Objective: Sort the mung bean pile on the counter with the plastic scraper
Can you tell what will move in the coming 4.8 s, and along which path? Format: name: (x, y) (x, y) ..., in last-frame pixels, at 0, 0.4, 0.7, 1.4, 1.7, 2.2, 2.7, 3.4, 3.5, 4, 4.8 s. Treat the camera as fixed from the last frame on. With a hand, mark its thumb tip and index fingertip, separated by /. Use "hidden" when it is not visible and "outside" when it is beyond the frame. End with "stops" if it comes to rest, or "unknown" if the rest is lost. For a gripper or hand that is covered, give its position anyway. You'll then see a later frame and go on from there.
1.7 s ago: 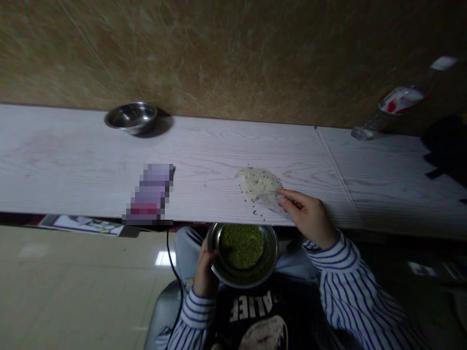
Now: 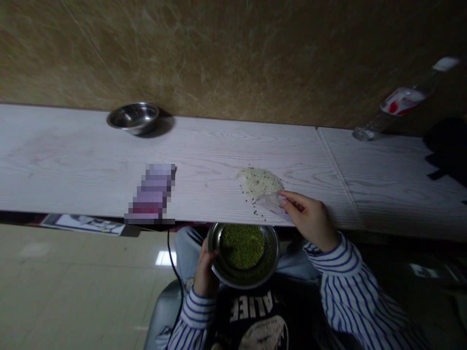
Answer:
clear plastic scraper: (271, 202) (271, 205) (273, 204) (269, 206) (275, 204) (271, 199) (269, 200) (266, 197) (264, 198) (259, 201) (259, 206)
right hand: (282, 200)/(275, 194) (282, 204)/(274, 196) (283, 202)/(276, 195) (279, 203)/(272, 195) (284, 203)/(278, 195) (281, 197)/(274, 190) (279, 198)/(272, 191) (276, 195)/(269, 189) (274, 194)/(267, 188) (269, 197)/(261, 192) (268, 206)/(261, 196)

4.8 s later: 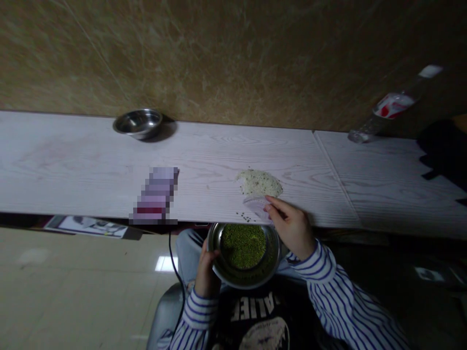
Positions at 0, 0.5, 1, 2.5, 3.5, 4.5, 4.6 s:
clear plastic scraper: (258, 206) (242, 218) (279, 210) (274, 197) (285, 163) (246, 162) (246, 163)
steel bowl of mung beans: (244, 254) (233, 254) (248, 262) (261, 250) (261, 251) (258, 247) (258, 247)
left hand: (216, 247)/(217, 230) (208, 251)/(209, 232) (221, 260)/(222, 240) (234, 236)/(233, 225) (236, 241)/(234, 227) (229, 238)/(225, 223) (230, 238)/(226, 223)
right hand: (267, 206)/(260, 197) (249, 214)/(240, 210) (291, 212)/(283, 202) (281, 191)/(272, 189) (288, 161)/(285, 157) (249, 158)/(243, 155) (249, 159)/(242, 157)

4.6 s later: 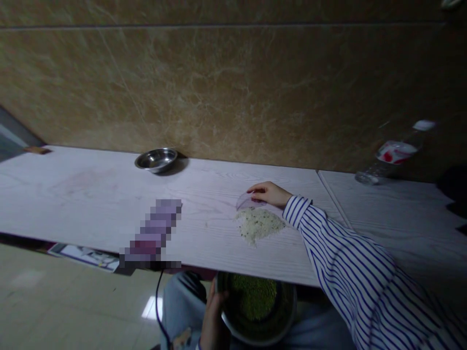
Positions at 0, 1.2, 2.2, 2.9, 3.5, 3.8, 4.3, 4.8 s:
clear plastic scraper: (248, 200) (261, 219) (273, 228) (277, 234) (291, 241) (286, 238) (298, 237) (296, 245)
steel bowl of mung beans: (257, 306) (265, 313) (271, 318) stops
left hand: (225, 289)/(223, 268) (233, 295)/(233, 271) (240, 298)/(239, 273) (241, 299)/(240, 276) (242, 300)/(240, 275) (243, 301)/(242, 279) stops
right hand: (251, 197)/(245, 194) (264, 214)/(256, 211) (284, 225)/(274, 219) (289, 232)/(278, 226) (298, 238)/(288, 232) (295, 236)/(284, 230) (310, 234)/(300, 227) (306, 239)/(295, 233)

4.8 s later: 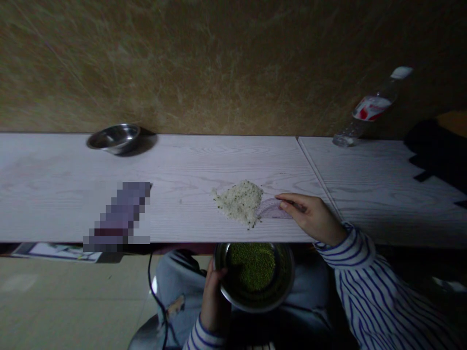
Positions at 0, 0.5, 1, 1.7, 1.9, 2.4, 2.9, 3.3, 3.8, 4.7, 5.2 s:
clear plastic scraper: (272, 209) (272, 214) (278, 218) (279, 218) (276, 219) (280, 224) (278, 228) (275, 228) (276, 225) (276, 218) (272, 222)
right hand: (281, 202)/(272, 198) (284, 209)/(275, 204) (291, 215)/(283, 209) (293, 216)/(284, 209) (287, 216)/(280, 209) (292, 220)/(284, 214) (291, 225)/(282, 219) (288, 225)/(280, 219) (289, 223)/(282, 215) (288, 216)/(281, 209) (285, 219)/(278, 212)

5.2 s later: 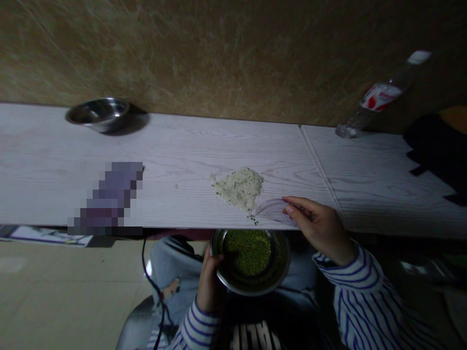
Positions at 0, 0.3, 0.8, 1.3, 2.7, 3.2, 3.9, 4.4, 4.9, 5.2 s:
clear plastic scraper: (272, 210) (272, 210) (269, 209) (268, 209) (267, 212) (272, 203) (261, 212) (268, 193) (266, 154) (254, 169)
right hand: (286, 208)/(278, 201) (286, 207)/(278, 201) (283, 207)/(275, 200) (281, 207)/(273, 200) (279, 210)/(272, 203) (283, 201)/(276, 194) (274, 209)/(265, 201) (276, 188)/(269, 182) (270, 153)/(266, 147) (261, 167)/(256, 161)

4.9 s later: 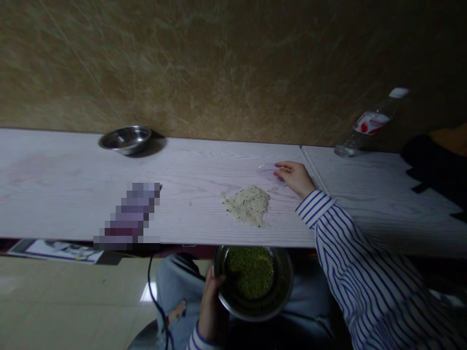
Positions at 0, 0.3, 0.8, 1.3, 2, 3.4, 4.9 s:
clear plastic scraper: (271, 173) (261, 187) (258, 188) (252, 195) (250, 205) (280, 212) (290, 225)
right hand: (274, 172)/(270, 167) (267, 186)/(262, 180) (264, 184)/(260, 179) (258, 194)/(252, 189) (258, 202)/(251, 197) (286, 211)/(282, 205) (304, 225)/(297, 218)

